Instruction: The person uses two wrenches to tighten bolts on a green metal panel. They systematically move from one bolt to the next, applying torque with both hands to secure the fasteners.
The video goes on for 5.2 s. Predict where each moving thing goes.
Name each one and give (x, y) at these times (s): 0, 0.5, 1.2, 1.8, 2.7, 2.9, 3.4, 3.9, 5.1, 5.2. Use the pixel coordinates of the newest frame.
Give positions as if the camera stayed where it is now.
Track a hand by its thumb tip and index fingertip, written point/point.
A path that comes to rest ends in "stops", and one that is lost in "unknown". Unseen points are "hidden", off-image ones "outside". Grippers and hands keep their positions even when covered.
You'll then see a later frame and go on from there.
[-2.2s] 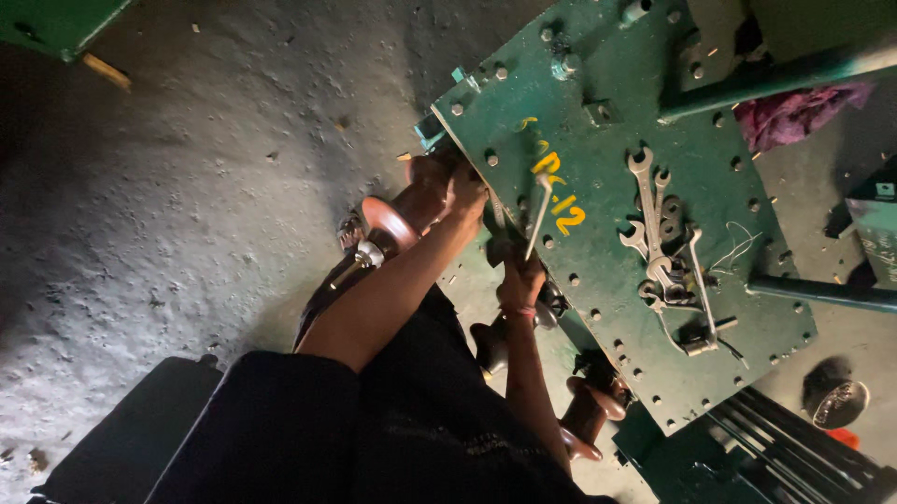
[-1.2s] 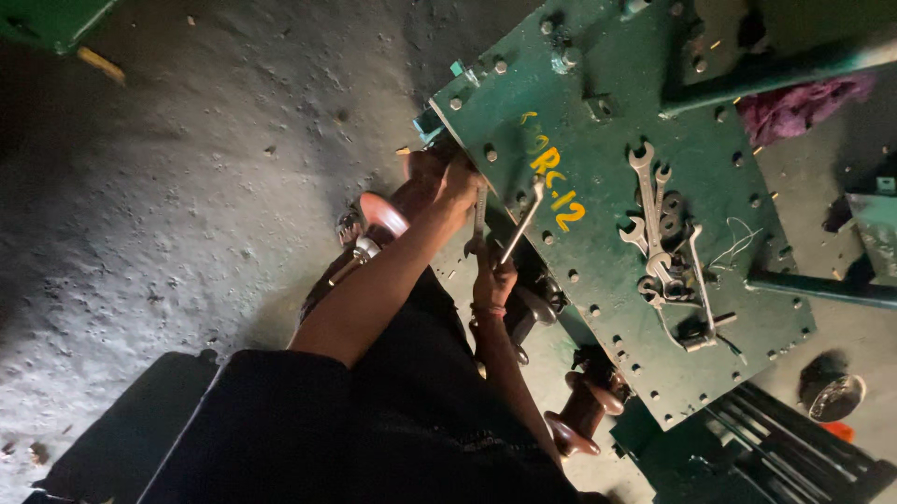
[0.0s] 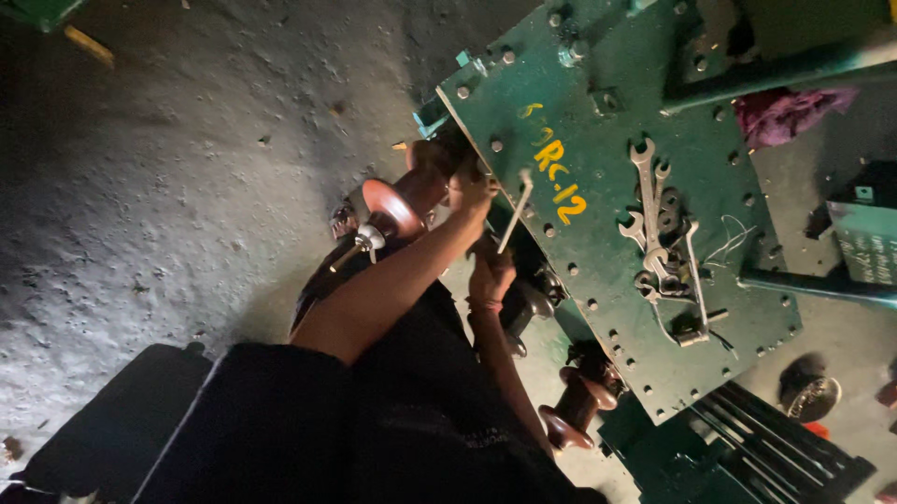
long offset ring wrench: (503, 244) (502, 242) (540, 248) (568, 173) (567, 181) (573, 190) (562, 199) (562, 198) (505, 239) (546, 215)
double open-ended wrench: (482, 231) (482, 224) (498, 214) (492, 210) (488, 220) (494, 222) (493, 219) (486, 219) (489, 225) (489, 218)
left hand: (490, 170)/(488, 158) (493, 160)/(492, 149) (482, 158)/(486, 141) (462, 134)/(481, 153) (497, 163)/(487, 151) (502, 162)/(488, 154) (502, 161)/(485, 151) (503, 162)/(483, 146) (498, 160)/(484, 146) (496, 158)/(484, 142)
right hand: (479, 240)/(486, 242) (480, 230)/(487, 225) (538, 254)/(525, 260) (558, 168)/(589, 177) (550, 183)/(580, 185) (566, 192)/(594, 199) (554, 202)/(576, 211) (557, 202)/(574, 197) (505, 235)/(510, 218) (532, 215)/(539, 203)

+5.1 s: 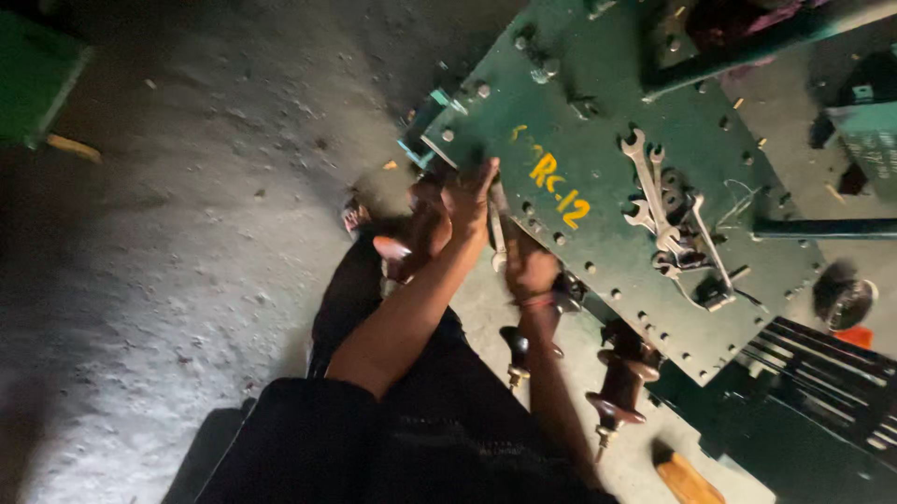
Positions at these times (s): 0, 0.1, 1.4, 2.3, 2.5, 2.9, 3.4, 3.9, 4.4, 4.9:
long offset ring wrench: (514, 241) (549, 209) (527, 237) (485, 263) (482, 272) (514, 264) (510, 264) (487, 246) (502, 304) (532, 309)
double open-ended wrench: (496, 231) (495, 225) (497, 230) (471, 231) (466, 236) (488, 232) (491, 236) (476, 229) (496, 277) (515, 277)
left hand: (491, 168)/(473, 155) (488, 167)/(472, 152) (456, 150)/(465, 134) (464, 158)/(453, 147) (448, 177)/(447, 163) (479, 192)/(474, 179) (484, 179)/(479, 168) (474, 165)/(478, 161) (476, 166)/(484, 168) (485, 176)/(500, 183)
right hand: (513, 237)/(514, 219) (535, 212)/(540, 198) (517, 230)/(532, 237) (476, 261)/(475, 259) (465, 258)/(459, 262) (490, 251)/(488, 257) (495, 251)/(497, 249) (470, 245)/(473, 248) (484, 303)/(488, 311) (506, 306)/(512, 313)

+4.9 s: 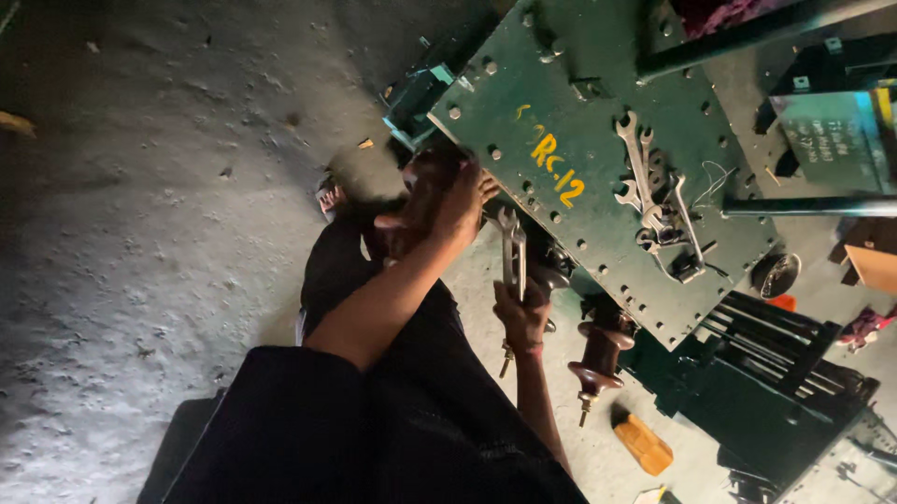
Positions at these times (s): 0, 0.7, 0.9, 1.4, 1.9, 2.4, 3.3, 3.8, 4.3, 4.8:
long offset ring wrench: (521, 287) (517, 230) (530, 271) (581, 149) (488, 106) (492, 148) (491, 165) (484, 153) (486, 128) (507, 136)
double open-ended wrench: (507, 256) (495, 220) (507, 247) (564, 135) (560, 123) stops
left hand: (474, 157)/(487, 163) (475, 153)/(472, 142) (476, 138)/(471, 134) (463, 131)/(474, 139) (448, 141)/(469, 157) (475, 171)/(500, 178) (465, 212)/(478, 209) (445, 186)/(463, 180) (446, 170)/(471, 170) (445, 165)/(465, 150)
right hand: (496, 285)/(502, 291) (487, 241)/(496, 240) (505, 265)/(513, 269) (560, 149)/(582, 153) (473, 82)/(497, 101) (484, 144)/(502, 149) (483, 158)/(500, 161) (475, 152)/(497, 156) (465, 125)/(499, 124) (510, 140)/(537, 135)

